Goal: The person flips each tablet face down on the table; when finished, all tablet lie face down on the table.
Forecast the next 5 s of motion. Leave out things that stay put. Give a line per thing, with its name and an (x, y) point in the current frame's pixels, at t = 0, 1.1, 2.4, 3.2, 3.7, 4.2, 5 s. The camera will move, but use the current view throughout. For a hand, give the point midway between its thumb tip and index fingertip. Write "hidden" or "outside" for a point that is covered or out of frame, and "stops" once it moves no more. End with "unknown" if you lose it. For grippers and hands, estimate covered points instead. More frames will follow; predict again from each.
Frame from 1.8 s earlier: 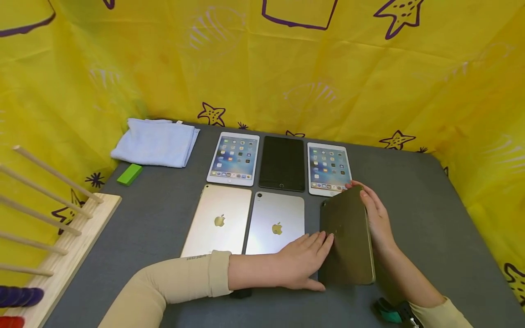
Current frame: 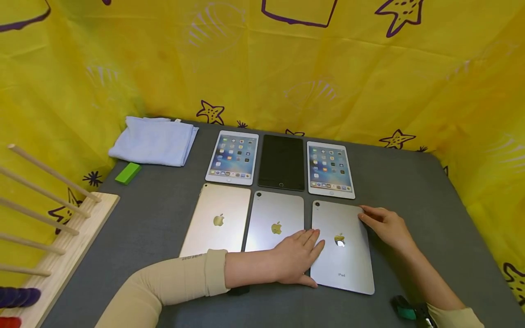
gold tablet with white front: (331, 169) (331, 169) (331, 169) (333, 170) (340, 165) (334, 159) (322, 156)
left hand: (320, 267) (319, 266) (315, 171) (318, 175) (327, 179) (324, 174) (325, 154)
right hand: (360, 211) (355, 212) (358, 173) (357, 174) (362, 165) (346, 154) (325, 152)

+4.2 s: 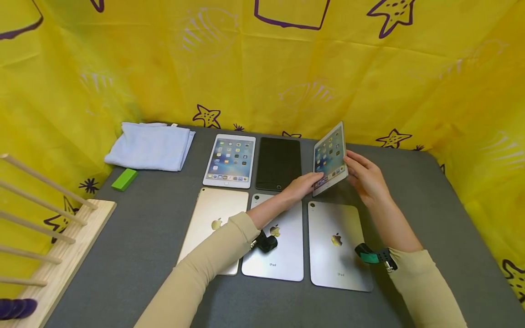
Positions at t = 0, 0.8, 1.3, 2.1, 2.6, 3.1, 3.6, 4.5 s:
gold tablet with white front: (331, 159) (319, 157) (318, 156) (315, 158) (321, 164) (325, 168) stops
left hand: (321, 175) (321, 155) (318, 154) (309, 157) (309, 168) (309, 182) (308, 196) (309, 196)
right hand: (342, 154) (322, 153) (318, 158) (321, 173) (333, 180) (340, 186) (343, 188) (345, 187)

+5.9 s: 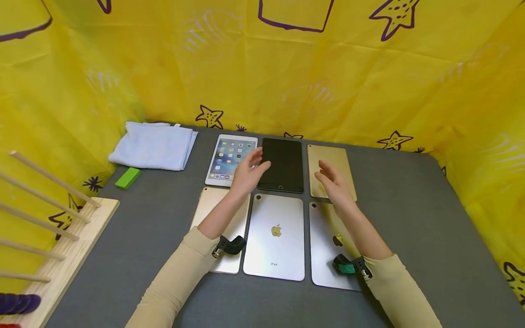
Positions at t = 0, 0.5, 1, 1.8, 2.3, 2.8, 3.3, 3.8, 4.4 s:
dark gray tablet with black front: (282, 165) (281, 165) (281, 165) (283, 164) (287, 164) (294, 160) (292, 156) (285, 155) (280, 153)
left hand: (264, 154) (260, 167) (262, 172) (263, 174) (268, 177) (280, 178) (280, 173) (277, 171) (276, 152)
right hand: (316, 167) (302, 173) unknown

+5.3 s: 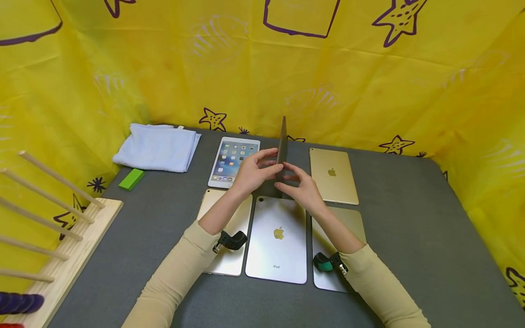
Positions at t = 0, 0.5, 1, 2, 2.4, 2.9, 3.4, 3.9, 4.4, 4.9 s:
dark gray tablet with black front: (282, 155) (280, 157) (282, 160) (284, 168) stops
left hand: (277, 157) (268, 158) (266, 165) (263, 189) (261, 192) (262, 191) (257, 170) (225, 161) (212, 167) (209, 166)
right hand: (277, 173) (280, 178) (290, 182) (299, 185) unknown

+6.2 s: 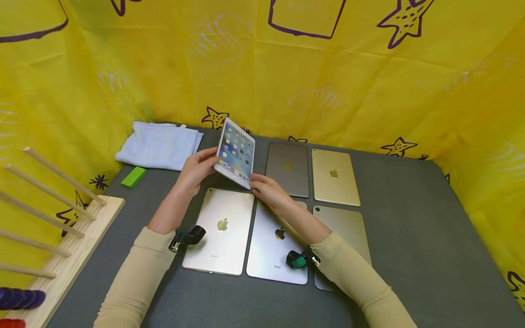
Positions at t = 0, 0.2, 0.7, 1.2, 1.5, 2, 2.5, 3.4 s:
gold tablet with white front: (235, 153) (237, 151) (245, 149) (249, 149) (252, 149) (258, 151) (260, 152) (251, 158)
left hand: (214, 152) (219, 149) (235, 145) (241, 146) (245, 151) (247, 170) (248, 173) (230, 170)
right hand: (246, 180) (244, 179) (243, 174) (243, 153) (245, 150) (256, 151) (262, 152) (266, 169)

